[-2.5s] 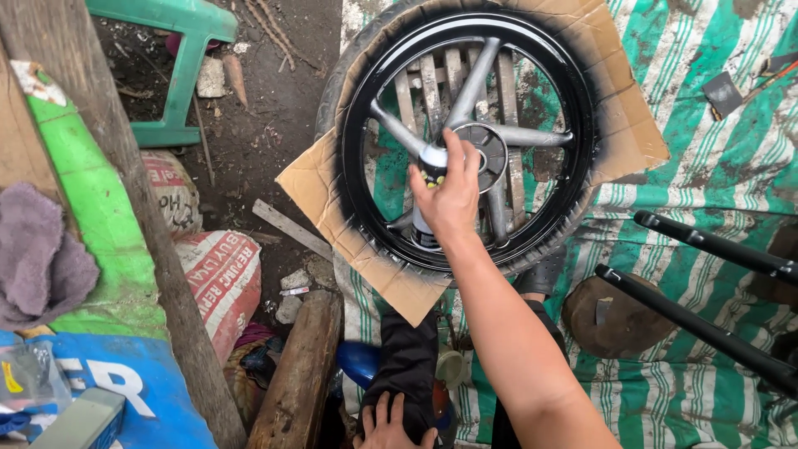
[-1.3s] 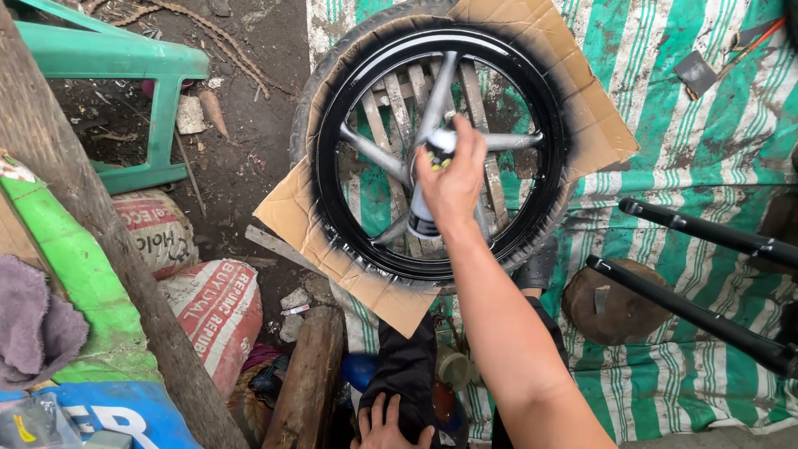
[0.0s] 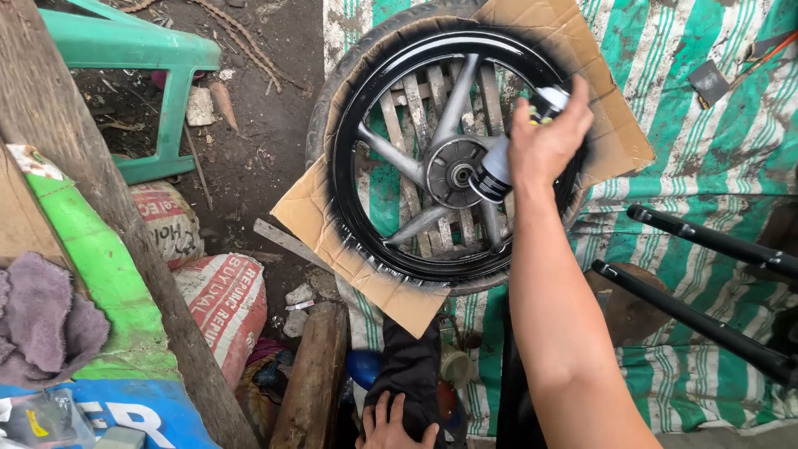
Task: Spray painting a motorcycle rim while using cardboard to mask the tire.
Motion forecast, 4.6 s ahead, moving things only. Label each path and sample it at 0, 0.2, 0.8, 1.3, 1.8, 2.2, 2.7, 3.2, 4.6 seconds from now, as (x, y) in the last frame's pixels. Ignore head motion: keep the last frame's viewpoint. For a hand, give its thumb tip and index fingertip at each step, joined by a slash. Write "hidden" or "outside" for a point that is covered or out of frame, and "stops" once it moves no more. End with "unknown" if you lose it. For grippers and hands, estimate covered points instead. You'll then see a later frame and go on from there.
spray paint can: (514, 147) (528, 160) (556, 327) (642, 256) (605, 324) (537, 333) (447, 316) (519, 342) (577, 376)
left hand: (441, 416)/(401, 396) (446, 416)/(405, 396) (474, 423)/(441, 406) (491, 433)/(457, 420) (495, 438)/(462, 425) (491, 439)/(459, 426) outside/(426, 437) outside/(418, 444) outside/(488, 428)
right hand: (526, 99)/(579, 77) (541, 118)/(597, 96) (523, 304)/(493, 256) (693, 228)/(691, 229) (591, 299)/(555, 240) (506, 312)/(502, 262) (432, 321)/(441, 292) (507, 322)/(518, 285) (565, 348)/(570, 324)

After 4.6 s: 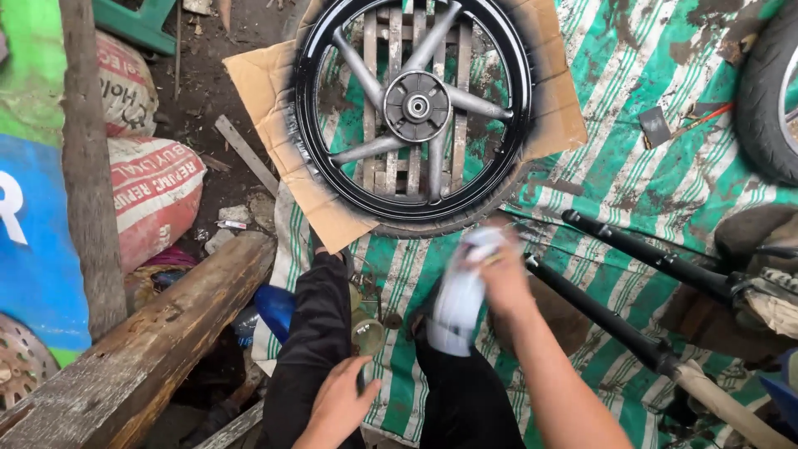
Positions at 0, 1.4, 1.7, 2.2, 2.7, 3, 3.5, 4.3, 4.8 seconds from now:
spray paint can: (461, 294) (486, 313) (545, 289) (555, 382) (506, 251) (458, 207) (390, 187) (459, 189) (396, 188)
black motorcycle wheel with cardboard masking: (415, 102) (415, 102) (415, 102) (420, 88) (429, 85) (427, 85) (428, 85) (438, 93) (430, 86)
left hand: (379, 379)/(370, 358) (395, 247)/(384, 251) (398, 248)/(386, 253) (402, 255)/(393, 228) (410, 260)/(399, 239) (413, 261)/(408, 228) (415, 259)/(404, 229) (425, 262)/(414, 236) (417, 259)/(411, 226)
right hand: (457, 265)/(467, 243) (482, 299)/(489, 258) (583, 260)/(590, 260) (542, 355)/(529, 274) (477, 231)/(512, 147) (425, 196)/(447, 103) (362, 170)/(376, 84) (407, 173)/(396, 111) (368, 176)/(375, 99)

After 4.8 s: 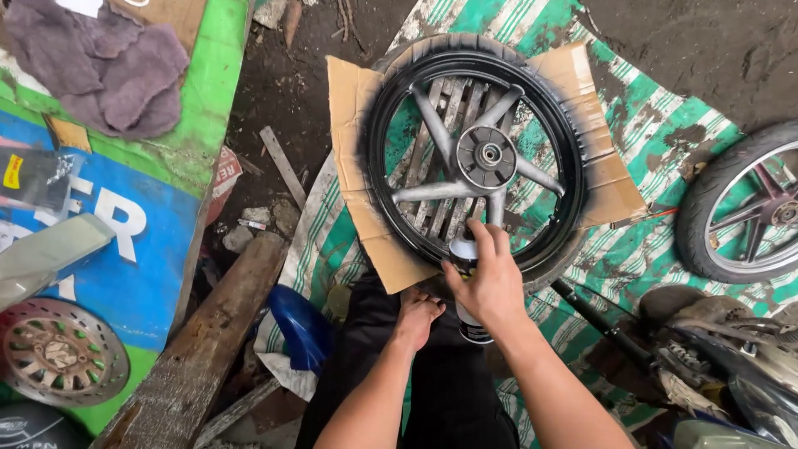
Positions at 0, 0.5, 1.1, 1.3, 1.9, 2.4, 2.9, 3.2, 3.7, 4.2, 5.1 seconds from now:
spray paint can: (471, 289) (440, 278) (448, 280) (441, 278) (451, 282) (482, 282) (486, 274) (491, 259) (483, 230) (471, 214) (451, 147)
left hand: (442, 311)/(441, 281) (442, 296)/(439, 293) (448, 310)/(426, 300) (443, 308)/(429, 300) (442, 314)/(425, 301) (442, 312)/(441, 291) (441, 312)/(440, 296) (445, 314)/(444, 300) (452, 311)/(441, 309) (455, 312)/(434, 297) (456, 311)/(434, 289)
right hand: (446, 269)/(469, 220) (419, 253)/(441, 211) (429, 253)/(454, 214) (421, 248)/(445, 210) (430, 257)/(455, 218) (465, 254)/(498, 220) (470, 245)/(501, 211) (473, 242)/(492, 204) (470, 222)/(471, 188) (459, 206)/(458, 174) (437, 146)/(433, 104)

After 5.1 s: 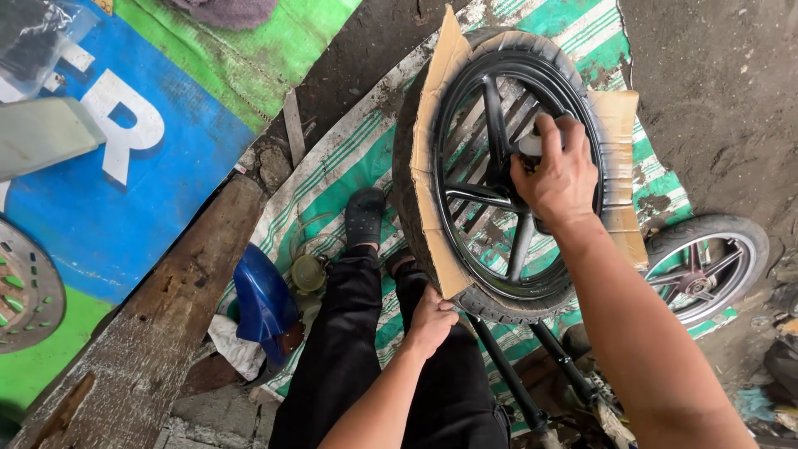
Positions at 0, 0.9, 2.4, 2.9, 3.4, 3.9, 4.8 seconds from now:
spray paint can: (536, 168) (530, 160) (518, 170) (522, 183) (510, 173) (529, 235) (529, 266)
black motorcycle wheel with cardboard masking: (514, 172) (515, 171) (505, 173) (499, 173) (498, 171) (504, 171) (501, 177)
left hand: (453, 322)/(436, 294) (453, 323)/(441, 295) (451, 315)/(440, 291) (454, 312)/(435, 289) (452, 309)/(436, 288) (448, 304)/(436, 287) (432, 302)/(424, 287)
right hand: (514, 161)/(541, 119) (510, 150)/(535, 106) (506, 174)/(504, 133) (513, 191)/(516, 150) (504, 174)/(506, 137) (511, 225)/(522, 188) (507, 251)/(521, 212)

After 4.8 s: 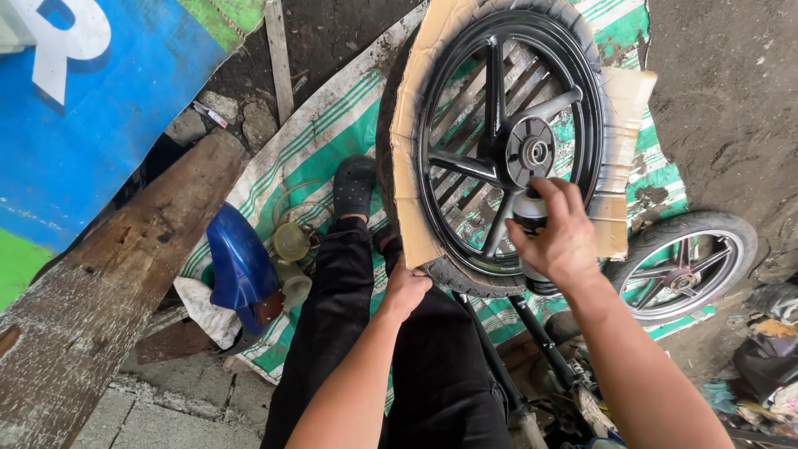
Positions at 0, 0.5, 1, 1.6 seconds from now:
spray paint can: (535, 241) (529, 248) (521, 229) (522, 239)
left hand: (425, 277)/(418, 260) (413, 277)/(405, 272) (424, 276)/(415, 283) (430, 293)/(427, 293)
right hand: (511, 225)/(533, 181) (506, 231)/(532, 188) (501, 208)/(523, 166) (497, 238)/(505, 211)

